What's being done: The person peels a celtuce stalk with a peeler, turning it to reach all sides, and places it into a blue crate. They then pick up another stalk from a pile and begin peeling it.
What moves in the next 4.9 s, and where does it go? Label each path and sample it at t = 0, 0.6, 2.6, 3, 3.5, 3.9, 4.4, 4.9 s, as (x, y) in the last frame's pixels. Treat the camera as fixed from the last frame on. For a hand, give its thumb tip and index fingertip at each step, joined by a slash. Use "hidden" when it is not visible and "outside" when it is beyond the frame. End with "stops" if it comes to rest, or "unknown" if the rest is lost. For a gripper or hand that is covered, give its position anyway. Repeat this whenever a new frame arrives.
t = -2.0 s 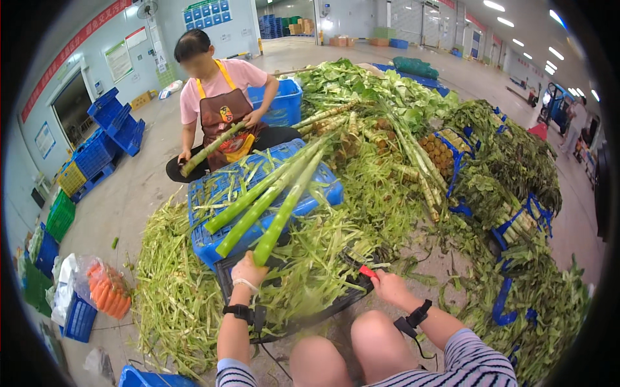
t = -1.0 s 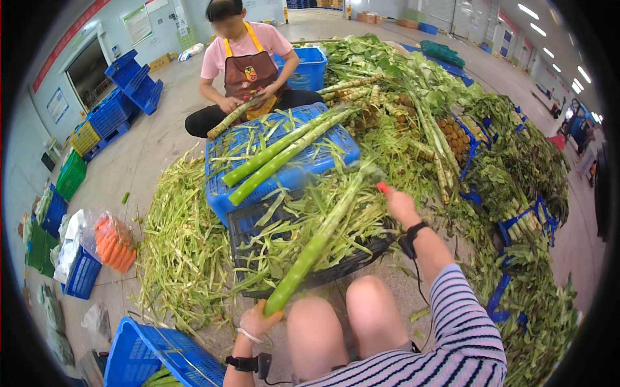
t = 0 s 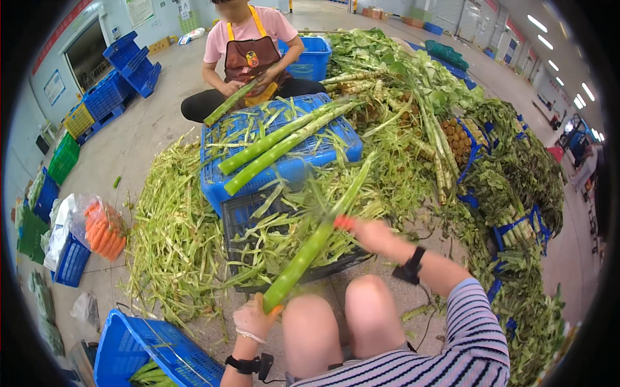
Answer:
long green celtuce stalk: (321, 235) (326, 233) (336, 230) (336, 231) (325, 228) (326, 233) stops
red-handled peeler: (338, 221) (379, 183) (405, 172) (405, 170) (344, 219) (388, 178) (343, 214) (326, 253)
left hand: (282, 309)/(261, 304) (281, 308)/(263, 300) (280, 300)/(270, 281) (281, 303)/(270, 284) (277, 299)/(264, 285) (276, 301)/(264, 288) (280, 301)/(264, 291) (284, 303)/(266, 294)
right hand: (354, 232)/(349, 222) (390, 196)/(392, 197) (411, 183)/(410, 182) (407, 183)/(411, 183) (361, 233)/(361, 225) (394, 198)/(395, 197) (371, 220)/(368, 215) (357, 244)/(347, 236)

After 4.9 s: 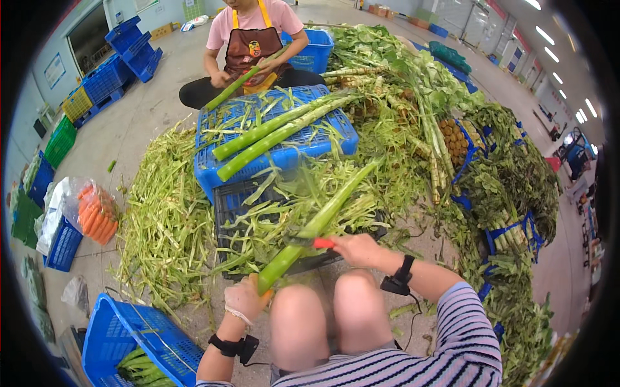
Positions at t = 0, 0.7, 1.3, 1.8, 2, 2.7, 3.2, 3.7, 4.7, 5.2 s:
long green celtuce stalk: (317, 225) (327, 221) (322, 224) (322, 221) (325, 218) (324, 219) (320, 222) (302, 240) (114, 349) (147, 373)
red-handled peeler: (317, 243) (399, 176) (366, 188) (346, 199) (364, 191) (309, 247) (336, 213) (397, 178) (399, 197) (391, 186)
left hand: (272, 292)/(255, 281) (278, 291)/(264, 276) (279, 286)/(266, 272) (281, 289)/(269, 264) (281, 288)/(269, 262) (278, 290)/(269, 263) (269, 296)/(267, 268) (240, 319)/(233, 292) (156, 354)/(149, 354) (163, 359)/(161, 367)
right hand: (349, 236)/(339, 227) (380, 202)/(375, 192) (378, 201)/(379, 201) (362, 214)/(361, 208) (380, 207)/(377, 203) (334, 250)/(327, 244) (354, 226)/(349, 221) (402, 189)/(403, 188) (399, 205)/(399, 203) (398, 198)/(397, 195)

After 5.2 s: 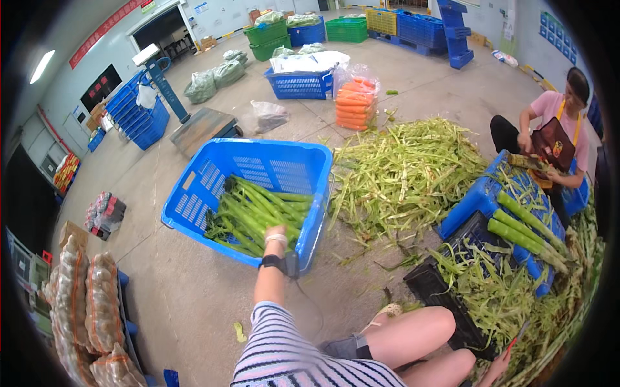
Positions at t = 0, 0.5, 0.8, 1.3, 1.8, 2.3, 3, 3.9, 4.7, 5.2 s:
long green celtuce stalk: (528, 244) (528, 244) (535, 249) (507, 292) (494, 299) stops
red-handled peeler: (513, 341) (501, 332) (497, 332) (505, 332) (506, 310) (535, 325) (510, 316) (499, 311) (530, 320) (499, 312)
left hand: (283, 223)/(269, 222) (470, 222)/(477, 201) (486, 234)/(491, 226) (439, 298)/(440, 279) (433, 303)/(427, 298) (432, 307)/(428, 290) (429, 305)/(430, 289) (435, 304)/(435, 288) (436, 302)/(435, 290) (438, 302)/(450, 283)
right hand: (506, 353)/(507, 351) (496, 344)/(499, 340) (489, 345)/(493, 342) (497, 346)/(503, 340) (501, 327)/(506, 315) (528, 337)/(529, 337) (505, 334)/(507, 329) (495, 327)/(498, 324) (524, 332)/(525, 332) (496, 326)/(499, 318)

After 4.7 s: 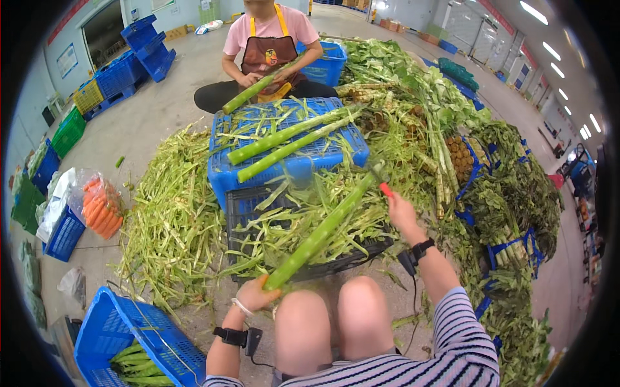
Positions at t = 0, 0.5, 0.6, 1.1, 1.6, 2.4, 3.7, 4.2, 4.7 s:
long green celtuce stalk: (325, 230) (326, 226) (333, 224) (335, 223) (334, 224) (336, 228) (335, 227) (341, 223) (350, 219)
red-handled peeler: (383, 186) (345, 221) (393, 187) (400, 183) (361, 196) (380, 200) (394, 192) (355, 220) (400, 189)
left hand: (281, 291)/(271, 283) (283, 288)/(273, 266) (288, 285)/(278, 262) (283, 287)/(277, 265) (280, 287)/(277, 265) (282, 291)/(276, 270) (287, 284)/(274, 274) (288, 287)/(276, 275) (296, 283)/(281, 273)
right hand: (390, 198)/(391, 195) (358, 230)/(353, 222) (399, 197)/(400, 194) (405, 194)/(408, 196) (376, 210)/(374, 204) (388, 215)/(387, 210) (399, 204)/(401, 199) (368, 234)/(362, 225) (407, 204)/(406, 200)

